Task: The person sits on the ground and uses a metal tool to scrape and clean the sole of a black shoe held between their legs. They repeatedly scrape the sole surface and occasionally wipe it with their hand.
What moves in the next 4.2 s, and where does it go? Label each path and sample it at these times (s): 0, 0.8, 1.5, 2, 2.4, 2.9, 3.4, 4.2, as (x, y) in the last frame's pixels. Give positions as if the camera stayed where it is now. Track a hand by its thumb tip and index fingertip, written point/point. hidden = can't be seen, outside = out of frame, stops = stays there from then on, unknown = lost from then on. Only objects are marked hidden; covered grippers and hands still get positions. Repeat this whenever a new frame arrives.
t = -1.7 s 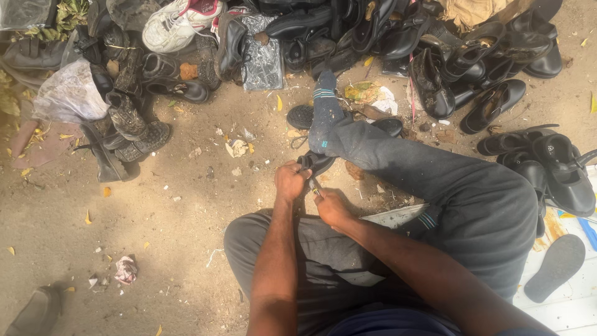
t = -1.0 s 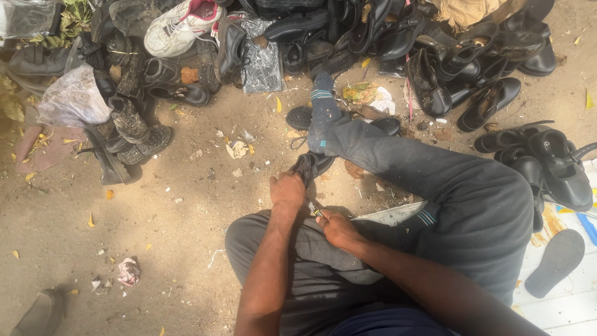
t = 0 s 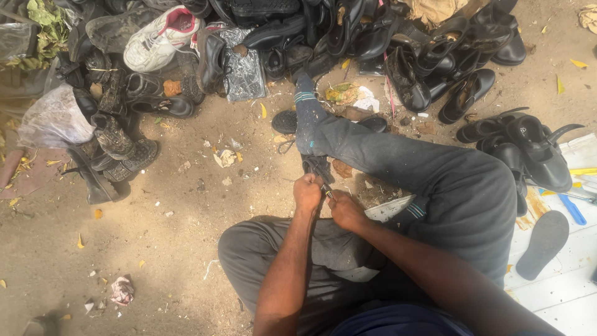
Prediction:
knife with a yellow-green handle: (328, 193) (335, 197) (334, 207) (334, 182) (329, 182) (341, 181) (324, 177) (315, 194)
black leather strap shoe (upper): (316, 173) (323, 176) (324, 173) (293, 180) stops
left hand: (321, 178)/(321, 185) (323, 172)/(324, 173) (320, 197)/(322, 187) (319, 177)/(316, 175) (317, 174)/(314, 169) (303, 161)/(299, 165) (305, 167)/(307, 171) (289, 168)/(291, 169)
right hand: (330, 199)/(332, 197) (333, 203)/(333, 205) (334, 219)/(334, 216) (341, 187)/(343, 185) (336, 191)/(338, 195) (346, 193)/(350, 191) (333, 189)/(334, 188) (325, 205)/(328, 206)

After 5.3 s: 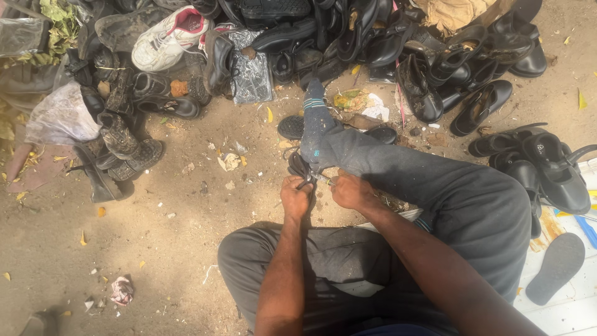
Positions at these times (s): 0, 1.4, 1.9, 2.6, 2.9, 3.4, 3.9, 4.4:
knife with a yellow-green handle: (324, 178) (327, 208) (345, 208) (347, 198) (349, 207) (347, 210) (339, 211) (323, 187)
black leather strap shoe (upper): (300, 175) (302, 174) (310, 171) (315, 172) (314, 169) (312, 172) (313, 174) (299, 177)
left hand: (311, 187)/(312, 185) (318, 193)/(301, 187) (325, 179)/(322, 180) (328, 183)/(324, 186) (327, 182)/(326, 185) (325, 179)/(326, 183) (322, 180)/(322, 184) (310, 183)/(299, 180)
right hand: (332, 188)/(335, 187) (336, 219)/(339, 218) (350, 220)/(352, 220) (354, 210)/(358, 210) (356, 220)/(358, 221) (348, 218)/(352, 219) (337, 219)/(340, 223) (330, 196)/(328, 181)

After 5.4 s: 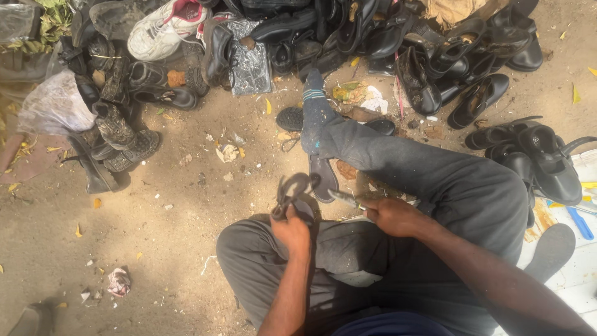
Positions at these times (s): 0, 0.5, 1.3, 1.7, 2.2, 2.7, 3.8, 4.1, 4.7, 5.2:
knife with a yellow-green handle: (347, 199) (329, 193) (336, 166) (448, 86) (411, 108) (435, 22) (342, 167) (339, 172) (337, 183) (308, 173)
black leather strap shoe (upper): (295, 194) (290, 156) (289, 176) (421, 126) (427, 85) (432, 52) stops
left hand: (291, 206)/(287, 204) (302, 174)/(301, 173) (300, 207)/(294, 188) (343, 219)/(330, 201) (310, 191)/(310, 194) (120, 138)/(120, 134) (275, 185)/(273, 188) (292, 183)/(284, 173) (304, 173)/(301, 164) (302, 170)/(291, 168)
right hand: (363, 215)/(356, 204) (345, 209)/(342, 198) (340, 189)/(337, 191) (449, 110)/(446, 98) (405, 123)/(405, 117) (420, 56)/(436, 51) (342, 196)/(347, 189) (347, 192)/(352, 192) (344, 199)/(350, 191) (315, 180)/(320, 178)

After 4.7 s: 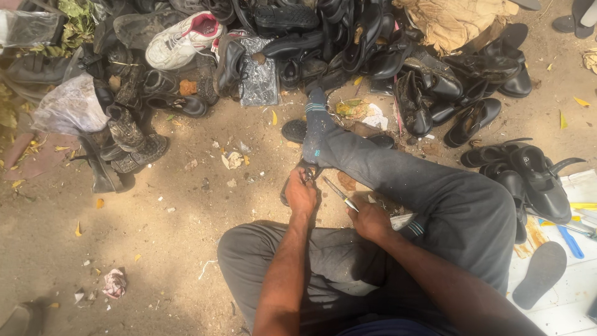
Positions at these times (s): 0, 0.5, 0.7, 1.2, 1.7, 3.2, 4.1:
knife with a yellow-green handle: (340, 194) (313, 183) (318, 187) (319, 190) (314, 192) (333, 211) (349, 208)
black leather shoe with a tan insole: (300, 181) (302, 179) (300, 176) (301, 177) (302, 178) (318, 183) (333, 185)
left hand: (308, 183)/(305, 174) (306, 180)/(296, 177) (306, 178)/(294, 175) (302, 177)/(290, 174) (304, 177)/(290, 174) (321, 188)/(310, 183) (344, 200)/(336, 188)
right hand: (347, 210)/(352, 203) (318, 190)/(323, 188) (329, 203)/(333, 199) (323, 198)/(326, 203) (319, 199)/(318, 206) (335, 223)/(338, 225) (350, 215)/(354, 217)

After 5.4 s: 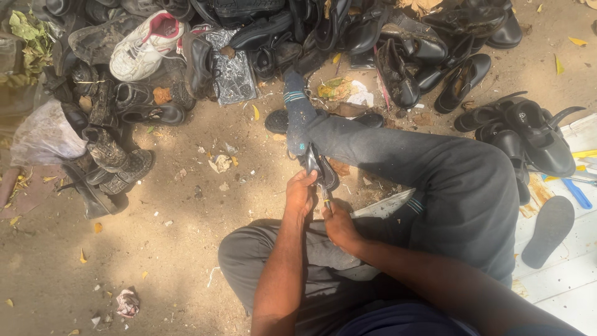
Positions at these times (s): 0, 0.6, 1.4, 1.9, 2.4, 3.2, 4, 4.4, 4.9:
knife with a yellow-green handle: (326, 199) (335, 208) (321, 174) (316, 176) (317, 181) (314, 190) (316, 193) (319, 198) (318, 181)
black leather shoe with a tan insole: (318, 171) (320, 176) (284, 183) (287, 184) (284, 182) (285, 183) (287, 174) (291, 177) (298, 167)
left hand: (314, 174)/(316, 172) (321, 192)/(321, 190) (308, 167)/(305, 163) (303, 163)/(301, 161) (292, 165)/(293, 166) (286, 169)/(286, 166) (295, 181)/(288, 176) (298, 192)/(292, 183) (307, 177)/(303, 176)
right hand: (324, 207)/(322, 212) (339, 218)/(340, 222) (330, 181)/(334, 185) (322, 184)/(326, 187) (325, 195)/(331, 197) (318, 201)/(324, 196) (328, 209)/(333, 207) (330, 214)/(336, 213) (323, 189)/(328, 189)

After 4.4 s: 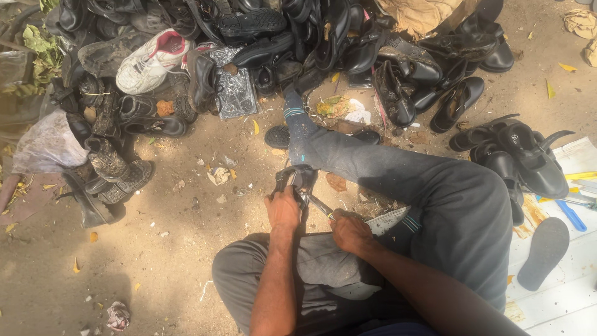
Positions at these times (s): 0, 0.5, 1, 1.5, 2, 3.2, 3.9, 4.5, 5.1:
knife with a yellow-green handle: (321, 206) (321, 189) (319, 202) (327, 212) (330, 227) (476, 82) (314, 191) (311, 190) (302, 200)
black leather shoe with a tan insole: (294, 185) (301, 175) (302, 175) (305, 174) (306, 173) (298, 172) (275, 182) (285, 179) (282, 185)
left hand: (301, 200)/(295, 191) (310, 186)/(306, 184) (309, 183)/(310, 180) (304, 176)/(307, 178) (299, 176)/(303, 177) (304, 184)/(301, 181) (278, 183)/(274, 186) (301, 191)/(285, 183) (288, 194)/(274, 190)
right hand: (332, 222)/(337, 222) (325, 197)/(330, 198) (324, 211)/(330, 211) (326, 223)/(329, 226) (330, 241)/(334, 242) (435, 118)/(446, 118) (322, 201)/(326, 201) (314, 195)/(312, 181) (312, 208)/(307, 197)

